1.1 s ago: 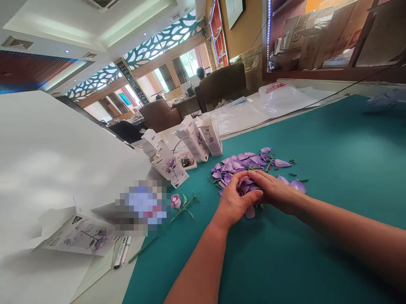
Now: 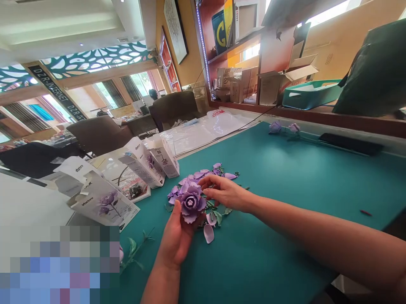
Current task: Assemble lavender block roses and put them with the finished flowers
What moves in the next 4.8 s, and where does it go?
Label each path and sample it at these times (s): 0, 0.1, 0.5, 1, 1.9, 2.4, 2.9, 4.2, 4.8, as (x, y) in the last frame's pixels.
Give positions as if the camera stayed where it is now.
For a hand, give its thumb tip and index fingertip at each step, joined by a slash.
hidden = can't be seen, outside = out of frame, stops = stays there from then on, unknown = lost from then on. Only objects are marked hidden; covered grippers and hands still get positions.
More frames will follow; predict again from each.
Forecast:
lavender block rose head: (191, 202) (191, 203) (194, 209) (198, 210) (190, 203) (193, 198) (195, 193) (177, 192) (182, 193)
large lavender petal: (230, 177) (230, 177) (230, 177) (230, 177) (230, 177) (230, 177) (230, 177) (228, 173) (217, 176)
left hand: (180, 199)/(192, 195) (180, 199)/(191, 194) (182, 200)/(194, 196) (185, 200)/(197, 196) (177, 200)/(190, 194) (182, 200)/(198, 193) (192, 203)/(198, 197) (177, 203)/(180, 195) (181, 205)/(181, 199)
right hand: (203, 193)/(198, 187) (203, 193)/(198, 188) (202, 201)/(200, 195) (201, 216)/(198, 200) (205, 196)/(201, 190) (205, 199)/(204, 194) (206, 191)/(206, 190) (228, 180)/(228, 176) (216, 179)/(217, 180)

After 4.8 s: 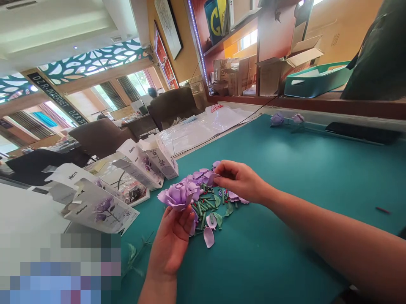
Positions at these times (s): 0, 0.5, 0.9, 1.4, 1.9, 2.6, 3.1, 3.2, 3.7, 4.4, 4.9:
lavender block rose head: (178, 197) (183, 200) (185, 202) (186, 200) (191, 197) stops
large lavender petal: (214, 177) (206, 193) (202, 204) (201, 208) (200, 205) stops
left hand: (178, 209)/(176, 203) (181, 211)/(180, 202) (180, 214)/(182, 201) (184, 209)/(182, 193) (190, 209)/(187, 203) (191, 210)/(184, 208) (192, 209)/(187, 206) (193, 209)/(187, 206) (196, 212)/(186, 205) (196, 212)/(187, 207) (194, 214)/(187, 209)
right hand: (213, 181)/(215, 181) (212, 190)/(212, 195) (210, 203)/(209, 206) (207, 206)/(208, 209) (206, 203)/(210, 208) stops

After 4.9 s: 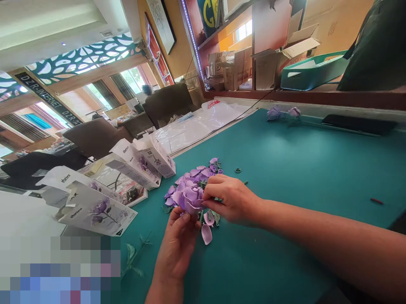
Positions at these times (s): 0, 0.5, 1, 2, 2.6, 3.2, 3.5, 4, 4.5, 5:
lavender block rose head: (188, 197) (189, 197) (187, 200) (175, 203) (178, 202) (180, 201) (181, 201) (173, 201) (182, 209) (191, 218)
left hand: (190, 213)/(183, 209) (193, 213)/(188, 208) (188, 214)/(182, 209) (174, 218)/(169, 207) (177, 218)/(171, 207) (178, 217)/(173, 207) (180, 217)/(174, 207) (173, 213)/(170, 201) (183, 217)/(180, 200) (185, 227)/(181, 205)
right hand: (204, 202)/(208, 205) (203, 202)/(209, 207) (202, 205)/(205, 206) (196, 202)/(193, 186) (195, 207)/(191, 184) (194, 207)/(194, 197) (195, 207)/(195, 198) (198, 195)/(194, 189) (198, 215)/(184, 191) (200, 224)/(184, 196)

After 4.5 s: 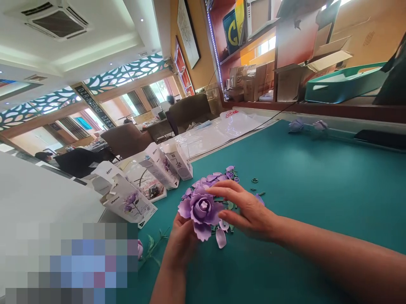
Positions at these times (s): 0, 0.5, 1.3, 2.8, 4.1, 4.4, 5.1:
lavender block rose head: (201, 209) (208, 218) (197, 208) (212, 213) (228, 212) (227, 215) (228, 212)
green stem with pink bud: (141, 264) (141, 264) (141, 264) (141, 264) (128, 279) (139, 281) (168, 286)
left hand: (201, 216)/(198, 201) (202, 226)/(199, 206) (194, 215)/(190, 200) (199, 222)/(206, 210) (172, 241)/(166, 233) unknown
right hand: (217, 215)/(204, 193) (217, 224)/(204, 197) (218, 211)/(205, 194) (222, 189)/(206, 200) (221, 193)/(219, 200) (220, 195)/(219, 202) (219, 198)/(218, 199)

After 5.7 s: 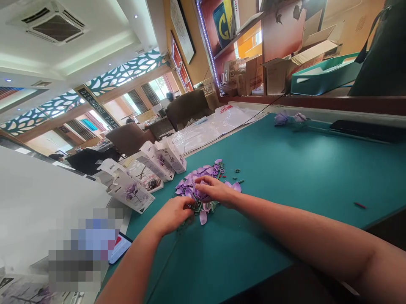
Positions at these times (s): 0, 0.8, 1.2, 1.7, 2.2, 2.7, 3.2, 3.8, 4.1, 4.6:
lavender block rose head: (202, 192) (201, 192) (200, 192) (200, 191) (200, 191) (200, 191) (198, 190) (155, 151) (119, 126) (112, 124)
green stem with pink bud: (176, 241) (177, 242) (176, 242) (176, 243) (176, 243) (175, 244) (175, 245) (155, 232) (167, 232) (183, 226)
left hand: (189, 214)/(196, 217) (190, 214)/(197, 215) (190, 214)/(198, 214) (190, 214)/(199, 214) (190, 213)/(197, 215) (190, 213)/(199, 213) (192, 214)/(200, 214) (163, 181)/(167, 174) (148, 166)/(152, 155) (149, 165)/(152, 150)
right hand: (195, 187)/(193, 184) (195, 190)/(192, 182) (195, 190)/(192, 183) (195, 191)/(192, 183) (195, 192)/(192, 184) (196, 192)/(192, 185) (193, 192)/(190, 179) (188, 181)/(184, 182) (178, 231)/(178, 234) (193, 229)/(197, 226)

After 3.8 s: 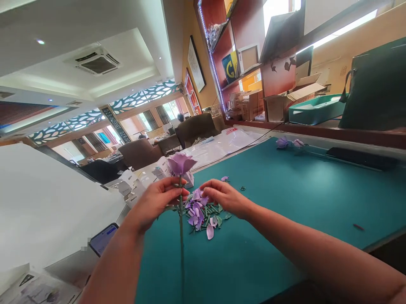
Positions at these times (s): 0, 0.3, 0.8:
lavender block rose head: (181, 165) (166, 147) (164, 145)
green stem with pink bud: (181, 226) (194, 223) (208, 215)
left hand: (186, 188)/(187, 184) (183, 174)/(181, 167) (185, 174)/(183, 163)
right hand: (203, 191)/(199, 193) (196, 231)/(195, 236) (209, 230)/(212, 228)

